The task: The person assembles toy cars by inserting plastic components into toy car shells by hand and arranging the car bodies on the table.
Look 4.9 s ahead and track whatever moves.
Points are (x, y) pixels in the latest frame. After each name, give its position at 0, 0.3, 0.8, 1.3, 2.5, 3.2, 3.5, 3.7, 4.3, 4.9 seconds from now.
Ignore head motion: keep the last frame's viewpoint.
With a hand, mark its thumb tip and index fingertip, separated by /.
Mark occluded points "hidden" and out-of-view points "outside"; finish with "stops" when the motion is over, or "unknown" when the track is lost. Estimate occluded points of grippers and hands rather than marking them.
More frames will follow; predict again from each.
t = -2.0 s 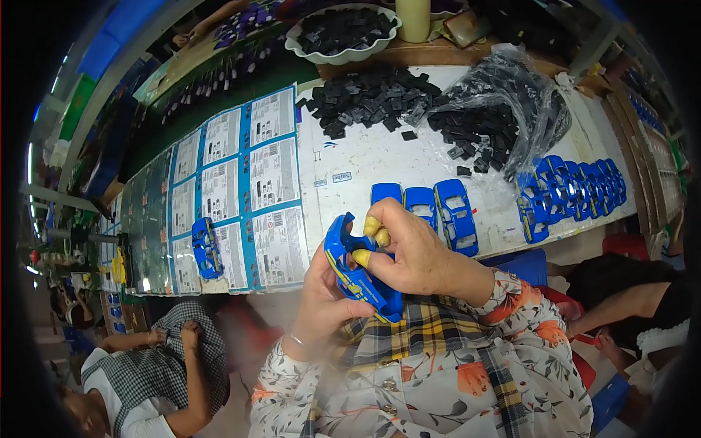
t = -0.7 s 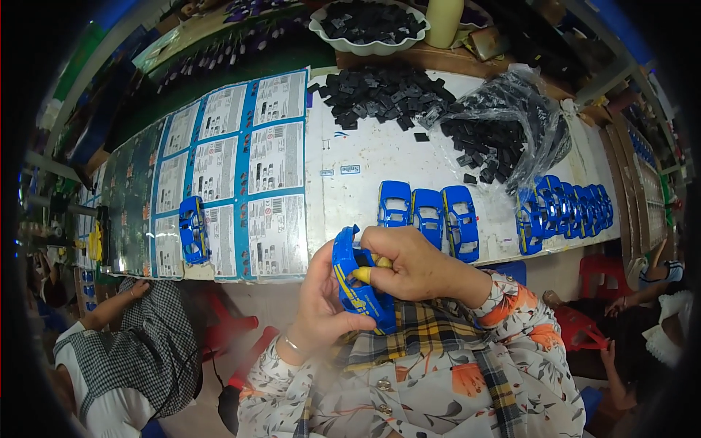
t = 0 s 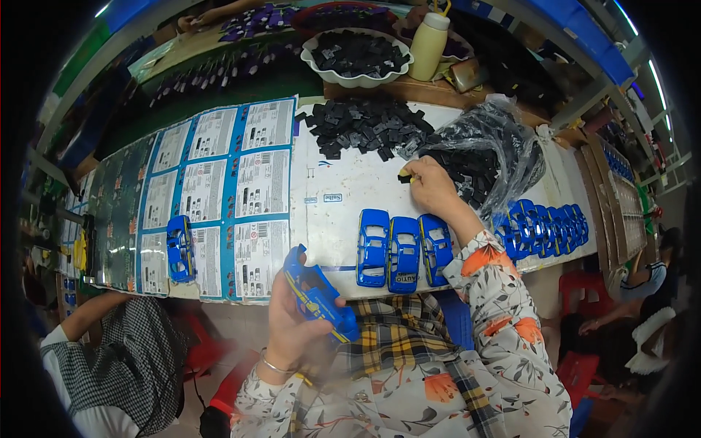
blue toy car shell: (319, 296) (313, 291) (300, 294) (300, 274) (334, 309) (325, 308) (335, 257) (261, 224) (191, 236) (191, 236)
blue toy car shell: (372, 247) (372, 247) (372, 247) (372, 247) (372, 247) (372, 247) (372, 247) (372, 247) (372, 247) (357, 241)
small black plastic insert: (404, 177) (409, 178) (405, 188) (400, 204) hidden hidden hidden hidden hidden hidden
small black plastic insert: (465, 205) (465, 205) (465, 205) (465, 205) (465, 205) (465, 205) (465, 205) (464, 206) (463, 206) (450, 206)
left hand: (335, 327)/(303, 256) (336, 327)/(298, 254) (315, 327)/(276, 257) (318, 305)/(272, 232) (343, 322)/(330, 290) (348, 325)/(321, 260) (343, 294)/(316, 229) (268, 249)/(242, 209) (287, 235)/(280, 207) (348, 246)/(344, 227)
right hand: (415, 180)/(406, 177) (416, 181)/(413, 175) (404, 190)/(400, 186) (391, 206)/(384, 198) (360, 322)/(362, 319) (355, 326)/(354, 324) (345, 288)/(352, 279) (418, 213)/(415, 206) (470, 204)/(468, 193) (457, 201)/(449, 196)

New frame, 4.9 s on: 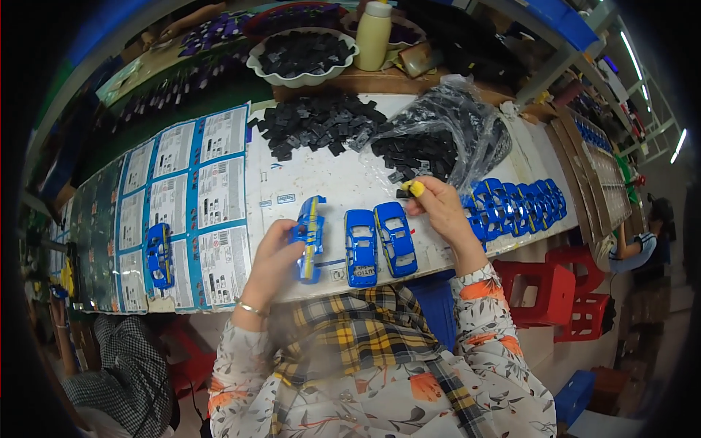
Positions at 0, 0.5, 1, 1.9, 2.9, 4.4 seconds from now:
blue toy car shell: (310, 239) (288, 275) (288, 279) (293, 271) (330, 273) (261, 256)
small black plastic insert: (404, 193) (287, 251) hidden hidden hidden hidden
left hand: (302, 245)/(299, 226) (275, 287)/(296, 248) (275, 286)/(296, 256) (280, 289)/(276, 247) (304, 293)/(281, 233) (256, 275)/(246, 232)
right hand: (414, 186)/(405, 183) (309, 249)/(305, 242) (298, 261)/(293, 261) (293, 262)/(288, 260) (342, 269)/(346, 252) (325, 160)/(325, 159)

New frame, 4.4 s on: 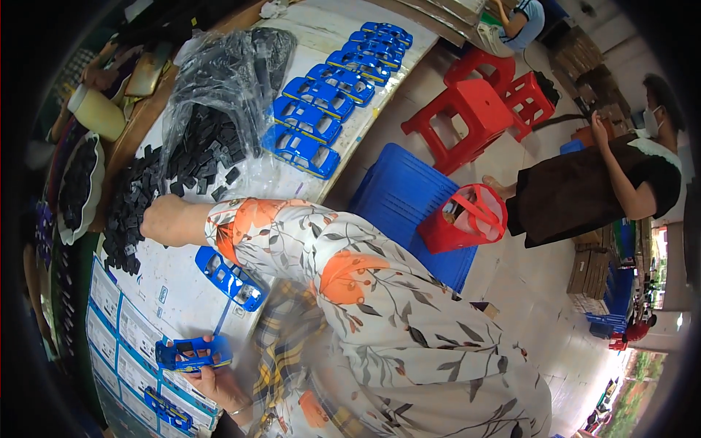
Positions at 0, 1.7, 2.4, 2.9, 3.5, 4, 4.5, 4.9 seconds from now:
blue toy car shell: (193, 353) (185, 407) (188, 423) (181, 425) (183, 425) (187, 415) (154, 394) (165, 413)
small black plastic insert: hidden (195, 327) (210, 397) (206, 400) hidden hidden hidden hidden
small black plastic insert: hidden (163, 247) (163, 247) (163, 247) (163, 247) (163, 247) (171, 239) (177, 234)
left hand: (204, 369)/(175, 344) (238, 385)/(169, 388) (225, 406)/(191, 405) (222, 408)/(179, 406) (215, 410)/(176, 400) (245, 386)/(180, 378) (177, 390)/(146, 395) (177, 411)/(159, 419)
right hand: (161, 232)/(161, 231) (192, 321)/(181, 318) (214, 375)/(211, 382) (216, 379)/(211, 388) (239, 393)/(223, 403) (235, 390)/(225, 391) (173, 255)/(162, 249) (183, 228)/(180, 226)

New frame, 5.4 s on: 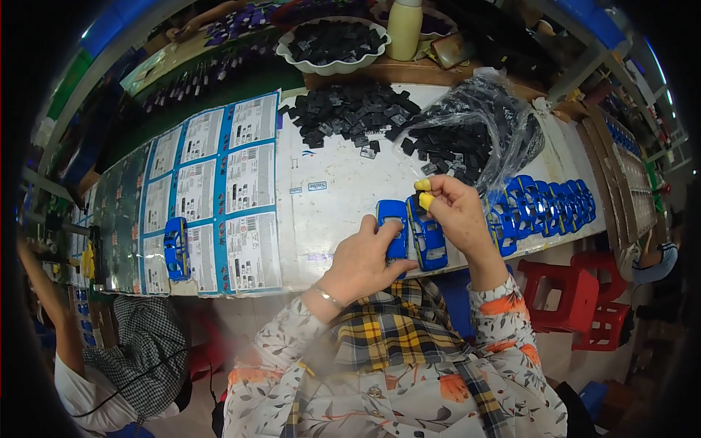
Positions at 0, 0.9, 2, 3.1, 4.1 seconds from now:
blue toy car shell: (393, 230) (326, 271) (329, 301) (377, 265) (366, 261)
small black plastic insert: (421, 198) (367, 268) (325, 315) hidden hidden
small black plastic insert: (437, 187) (437, 187) (437, 187) (437, 187) (360, 241)
left hand: (408, 265)/(393, 233) (351, 311)/(312, 229) (338, 316)/(321, 280) (371, 304)/(351, 240) (335, 255)/(359, 243)
right hand: (425, 197)/(417, 185) (382, 264)/(374, 254) (355, 315)/(355, 316) (373, 281)/(373, 275) (372, 237)/(364, 232)

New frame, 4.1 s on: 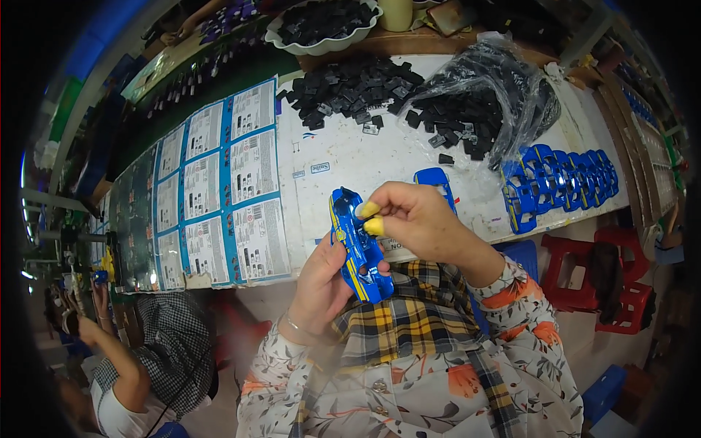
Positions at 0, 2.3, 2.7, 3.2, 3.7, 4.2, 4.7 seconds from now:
blue toy car shell: (359, 245) (272, 229) (196, 220) (202, 237) stops
blue toy car shell: (435, 188) (435, 188) (435, 188) (441, 208) (377, 206) (254, 216) (252, 223)
blue toy car shell: (519, 198) (519, 198) (519, 198) (480, 206) (411, 219) (279, 222) (278, 221)
blue toy car shell: (539, 180) (539, 180) (531, 182) (503, 194) (446, 213) (306, 219) (301, 214)
blue toy car shell: (554, 177) (554, 177) (547, 177) (526, 190) (476, 215) (337, 216) (335, 211)
blue toy car shell: (570, 180) (570, 180) (563, 175) (546, 185) (504, 209) (368, 207) (370, 203)
left hand: (335, 239)/(362, 224) (271, 240)/(255, 205) (203, 229)/(182, 214) (448, 256)/(455, 203) (415, 259)/(405, 215) (288, 234)/(265, 209) (271, 237)/(249, 215)
right hand: (375, 217)/(366, 212) (446, 206)/(452, 177) (546, 174)/(554, 157) (524, 196)/(536, 174) (477, 228)/(491, 197) (376, 214)/(374, 180) (467, 154)/(470, 153)

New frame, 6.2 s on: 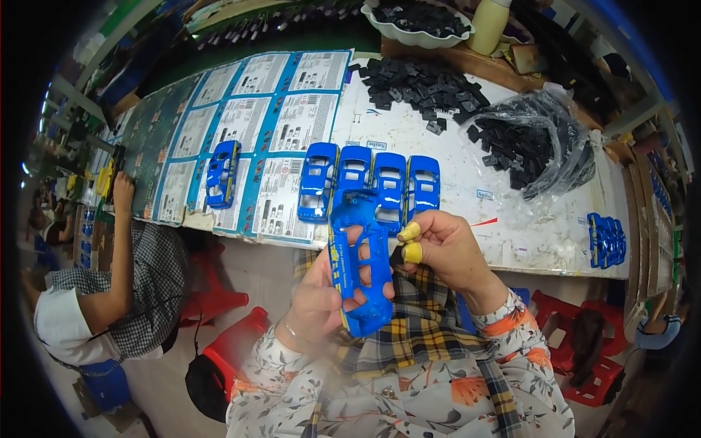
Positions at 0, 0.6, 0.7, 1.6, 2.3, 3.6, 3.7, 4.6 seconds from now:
blue toy car shell: (359, 263) (353, 263) (352, 263) (353, 278) (314, 257) (308, 295) (314, 295) (316, 299)
small black plastic insert: hidden hidden hidden hidden (444, 144) (436, 186) (407, 222) hidden
left hand: (337, 299)/(364, 230) (340, 278)/(363, 247) (338, 278)/(362, 244) (373, 328)/(337, 238) (316, 289)/(300, 226) (333, 303)/(284, 254) (331, 301)/(295, 259) (329, 310)/(297, 285)
right hand: (405, 246)/(400, 237) (370, 245)/(362, 243) (370, 245)/(362, 243) (360, 264)/(370, 254) (457, 138)/(447, 135) (445, 186)/(436, 175) (418, 218)/(410, 202) (349, 304)/(342, 304)

